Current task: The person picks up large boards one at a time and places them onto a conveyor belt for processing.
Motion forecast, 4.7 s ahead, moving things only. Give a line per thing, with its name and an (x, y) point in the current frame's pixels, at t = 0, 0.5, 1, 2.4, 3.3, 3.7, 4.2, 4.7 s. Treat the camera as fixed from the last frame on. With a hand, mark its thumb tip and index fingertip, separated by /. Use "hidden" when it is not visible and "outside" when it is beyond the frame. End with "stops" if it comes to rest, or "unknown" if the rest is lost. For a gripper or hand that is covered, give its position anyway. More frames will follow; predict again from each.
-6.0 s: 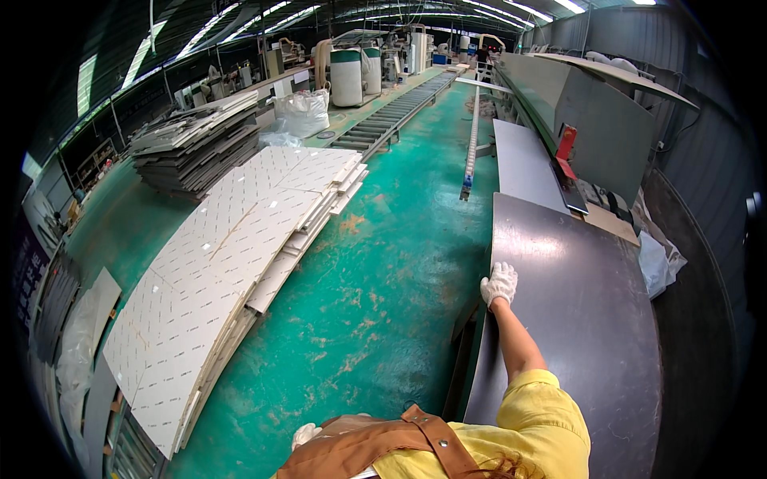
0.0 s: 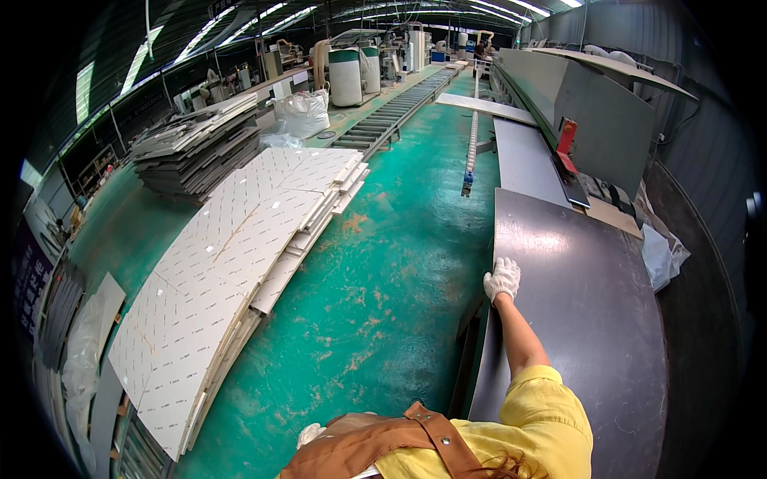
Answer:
white rectangular board with printed film: (485, 107) (485, 107) (485, 107) (485, 107) (485, 107) (485, 107) (485, 107) (483, 137)

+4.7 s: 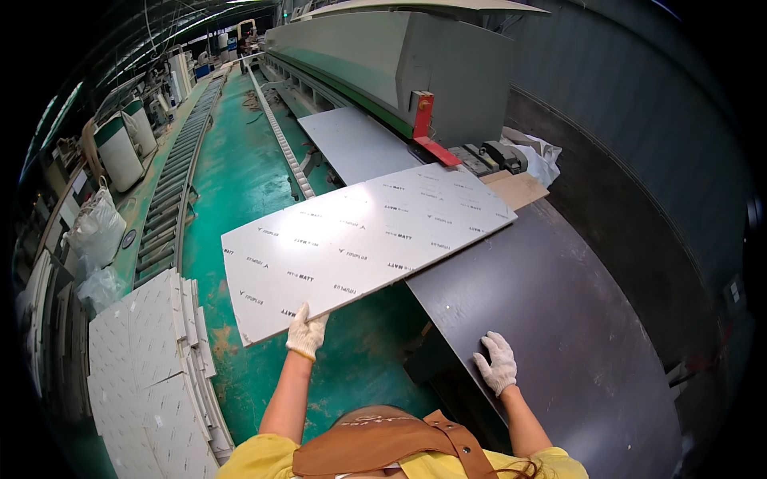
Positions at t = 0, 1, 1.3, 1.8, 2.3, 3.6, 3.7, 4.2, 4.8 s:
white rectangular board with printed film: (369, 237) (316, 339) (224, 425) outside hidden hidden hidden hidden hidden
left hand: (303, 302)/(311, 296) (253, 408)/(261, 396) (211, 478)/(214, 464) outside outside outside outside outside outside
right hand: (481, 355)/(490, 338) (505, 265)/(506, 282) (411, 329)/(430, 339) (169, 410)/(187, 410) (127, 452)/(137, 451) outside outside outside (271, 460)/(275, 451)

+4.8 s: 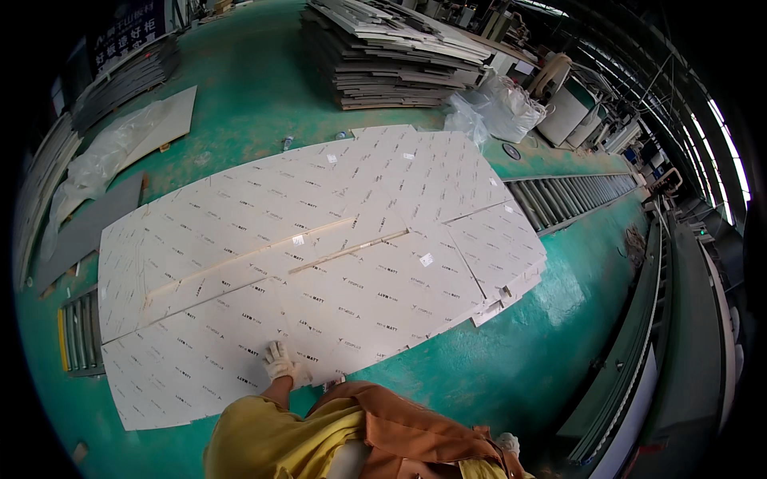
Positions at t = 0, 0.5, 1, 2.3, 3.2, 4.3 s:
left hand: (299, 360)/(282, 341) (418, 418)/(406, 414) (401, 422)/(397, 421) (394, 414)/(382, 417) (387, 421)/(376, 427) (394, 407)/(382, 406)
right hand: (499, 441)/(502, 440) outside outside outside outside outside

